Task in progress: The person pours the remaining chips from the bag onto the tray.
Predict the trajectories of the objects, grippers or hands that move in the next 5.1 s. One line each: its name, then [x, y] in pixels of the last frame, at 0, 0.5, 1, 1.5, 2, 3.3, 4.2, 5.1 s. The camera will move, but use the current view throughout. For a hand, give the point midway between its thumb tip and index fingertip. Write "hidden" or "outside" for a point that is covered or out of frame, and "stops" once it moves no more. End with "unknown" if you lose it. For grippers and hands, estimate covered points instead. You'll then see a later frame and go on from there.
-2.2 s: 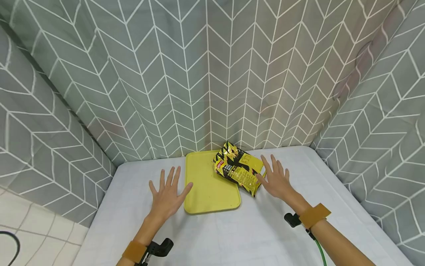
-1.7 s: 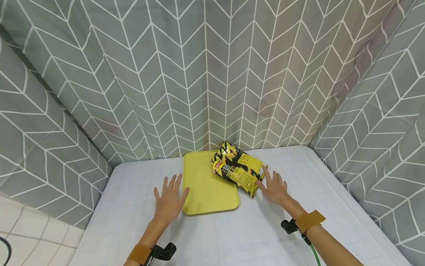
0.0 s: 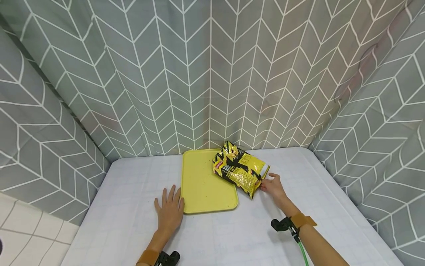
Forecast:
yellow and black chip bag: [240, 169] [241, 169] [239, 169] [243, 167] [243, 161] [236, 169] [238, 174] [239, 175]
right hand: [266, 179] [265, 177] [257, 180] [263, 176] [262, 172] [262, 169] [265, 172] [266, 170]

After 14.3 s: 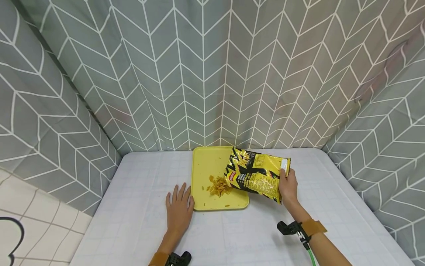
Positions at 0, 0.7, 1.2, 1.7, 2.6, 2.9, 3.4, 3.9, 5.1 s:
yellow and black chip bag: [256, 174] [257, 167] [256, 171] [257, 172] [255, 171] [255, 170] [256, 167] stops

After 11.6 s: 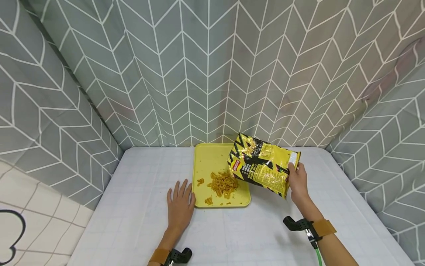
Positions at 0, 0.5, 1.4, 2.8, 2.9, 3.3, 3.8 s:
right hand: [293, 163] [291, 159] [293, 159] [286, 157] stops

